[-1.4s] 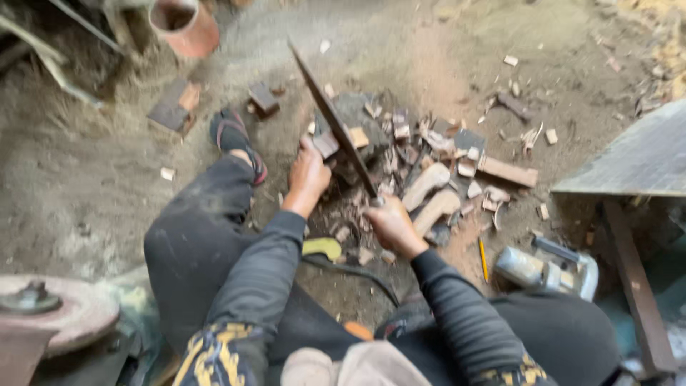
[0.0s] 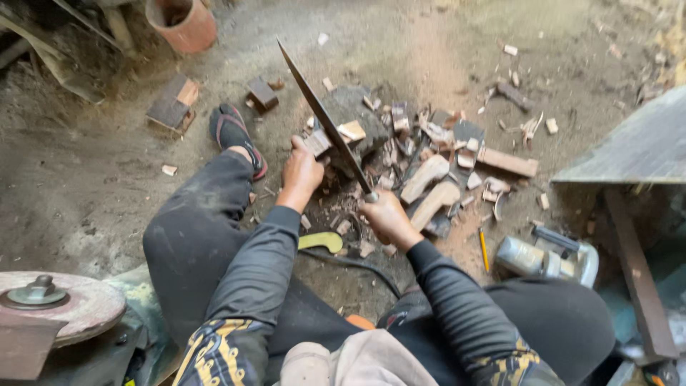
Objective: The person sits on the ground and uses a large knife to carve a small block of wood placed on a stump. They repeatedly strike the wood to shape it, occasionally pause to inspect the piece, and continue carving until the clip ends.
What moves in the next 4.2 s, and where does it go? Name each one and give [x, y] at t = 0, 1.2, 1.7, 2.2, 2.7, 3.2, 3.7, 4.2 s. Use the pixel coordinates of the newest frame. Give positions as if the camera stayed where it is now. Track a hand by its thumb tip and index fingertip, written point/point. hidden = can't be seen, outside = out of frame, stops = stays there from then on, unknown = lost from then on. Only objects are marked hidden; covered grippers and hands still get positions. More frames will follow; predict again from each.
large knife with wooden handle: [334, 134] [407, 103] [491, 175] [608, 275] outside outside outside outside
small notched wooden block: [331, 138] [350, 128] [362, 139] [375, 150] [482, 206] [516, 218] [607, 308] outside
left hand: [325, 154]/[298, 142] [337, 151]/[334, 146] unknown
right hand: [364, 209]/[368, 209] [414, 230]/[421, 231] [470, 262]/[462, 248] [519, 327]/[518, 316] outside outside outside outside

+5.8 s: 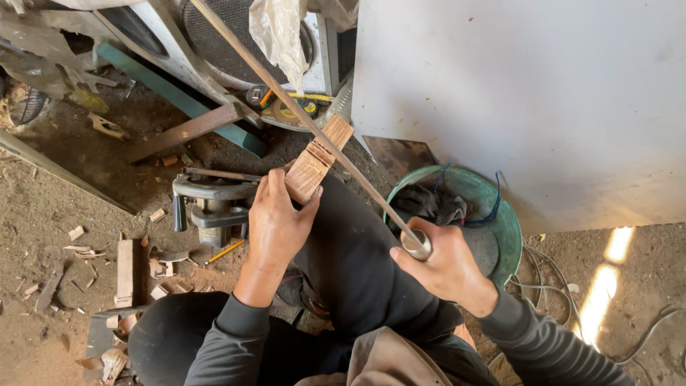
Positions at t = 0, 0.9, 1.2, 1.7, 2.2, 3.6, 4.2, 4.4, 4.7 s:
large knife with wooden handle: [324, 139] [319, 129] [320, 150] [355, 123] [383, 119] [352, 132] [255, 225] [187, 373] [184, 275]
small notched wooden block: [318, 158] [322, 158] [322, 158] [301, 146] [317, 147] [304, 184] [256, 199] [254, 201] [232, 229]
left hand: [317, 192]/[290, 176] [319, 190]/[293, 173] [319, 189]/[296, 168] [287, 169]/[271, 167] [288, 175]/[276, 150] [309, 217]/[273, 182] [225, 204]/[257, 192] [220, 206]/[254, 198] [200, 238]/[241, 230]
right hand: [396, 253]/[414, 251] [397, 252]/[417, 253] [392, 234]/[404, 232] [399, 252]/[413, 250] [409, 251]/[422, 250] [393, 259]/[407, 258] [366, 257]/[374, 249] [348, 273]/[353, 271] [315, 262]/[320, 254]

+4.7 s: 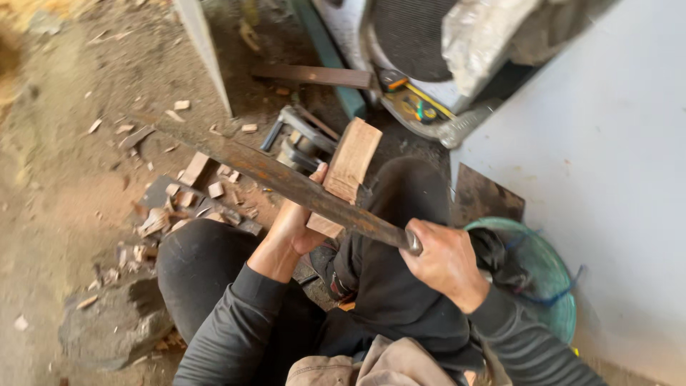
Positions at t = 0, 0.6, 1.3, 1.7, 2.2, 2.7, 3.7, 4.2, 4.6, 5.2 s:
large knife with wooden handle: [295, 188] [112, 156] [50, 329] [74, 356] outside [79, 363] outside [73, 366] [63, 333] [11, 261]
small notched wooden block: [345, 175] [60, 257] [94, 351] [84, 359] [84, 363] [81, 369] [84, 363] [80, 366] [85, 364] [85, 363]
left hand: [320, 166]/[350, 180] [17, 285]/[46, 256] [62, 375]/[81, 360] outside/[74, 376] outside outside outside outside outside outside
right hand: [402, 242]/[412, 239] [208, 262]/[229, 253] [158, 336]/[163, 327] [174, 346]/[177, 338] [118, 372]/[129, 360] [165, 360]/[168, 355] [107, 379]/[116, 367] [157, 356]/[161, 353] [140, 352]/[147, 347] [116, 361]/[129, 353]

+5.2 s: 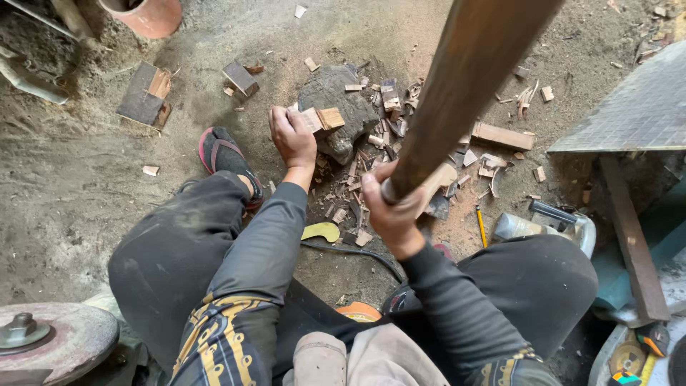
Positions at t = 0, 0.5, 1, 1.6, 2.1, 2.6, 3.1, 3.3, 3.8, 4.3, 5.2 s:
large knife with wooden handle: [466, 70] [314, 93] [320, 122] [369, 89] [411, 93] [349, 129] [361, 88] [364, 106] [343, 87] [334, 120] [313, 97]
small notched wooden block: [319, 120] [318, 119] [318, 118] [316, 137] [337, 109] [318, 117] [316, 125] stops
left hand: [291, 110]/[290, 120] [285, 109]/[287, 118] [285, 109]/[287, 118] [301, 137]/[314, 135] [341, 128]/[322, 107] [316, 135]/[302, 104] [310, 145]/[290, 123] [305, 142]/[292, 119] [318, 137]/[298, 115] [317, 138]/[295, 117] [316, 141]/[293, 120]
right hand: [361, 181]/[369, 189] [346, 191]/[352, 193] [348, 196]/[351, 196] [365, 200]/[378, 208] [400, 211]/[410, 215] [369, 213]/[372, 204] [370, 200]/[380, 208] [364, 197]/[366, 202] [361, 185]/[372, 190] [348, 198]/[354, 196] [356, 193]/[361, 190]

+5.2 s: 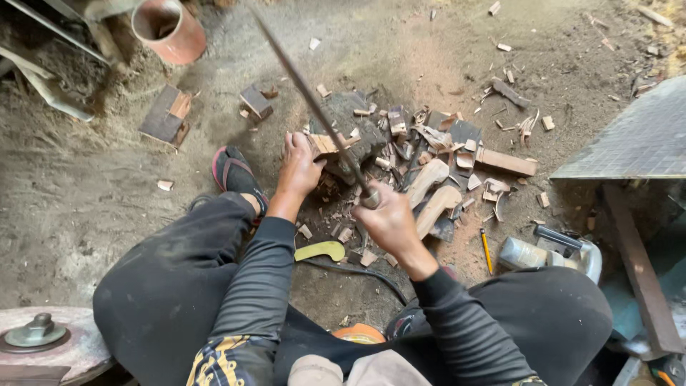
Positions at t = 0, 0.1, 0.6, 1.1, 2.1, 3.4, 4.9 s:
large knife with wooden handle: [324, 120] [357, 104] [326, 139] [322, 142] [322, 129] hidden [333, 106]
small notched wooden block: [327, 145] [327, 146] [327, 145] [322, 146] [323, 145] [339, 136] [338, 137]
left hand: [324, 161]/[304, 141] [325, 163]/[304, 143] [319, 160]/[305, 143] [308, 166]/[295, 142] [312, 164]/[297, 138] [327, 157]/[315, 136] [323, 154]/[313, 136]
right hand: [361, 211]/[366, 208] [368, 207]/[375, 213] [358, 215]/[358, 213] [351, 213]/[353, 207] [356, 211]/[355, 199] [374, 196]/[378, 202] [365, 196]/[370, 199]

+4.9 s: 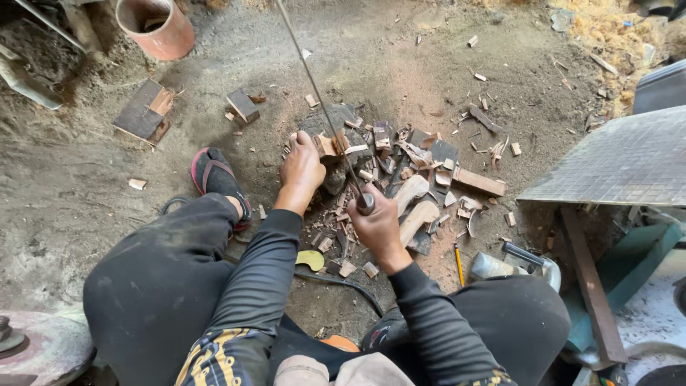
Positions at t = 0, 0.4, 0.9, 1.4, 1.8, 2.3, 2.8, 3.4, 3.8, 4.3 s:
large knife with wooden handle: [328, 116] [343, 154] [373, 112] [337, 153] [375, 125] [370, 106] [344, 152] [337, 132] [337, 172] [409, 120]
small notched wooden block: [327, 146] [323, 149] [321, 159] [326, 156] [328, 159] [333, 159] [332, 160] [323, 157] [309, 162] [330, 161]
left hand: [311, 161]/[303, 143] [308, 166]/[293, 144] [319, 176]/[291, 157] [324, 175]/[298, 155] [324, 176]/[300, 157] [328, 174]/[300, 153] [330, 175]/[303, 156] [320, 171]/[299, 145] [307, 176]/[281, 153] [327, 177]/[300, 152]
right hand: [353, 204]/[357, 208] [344, 214]/[353, 216] [361, 212]/[370, 215] [347, 221]/[357, 218] [355, 209]/[359, 212] [361, 199]/[371, 204] [349, 222]/[356, 228] [358, 223]/[361, 212] [346, 234]/[347, 235] [383, 222]/[393, 225]

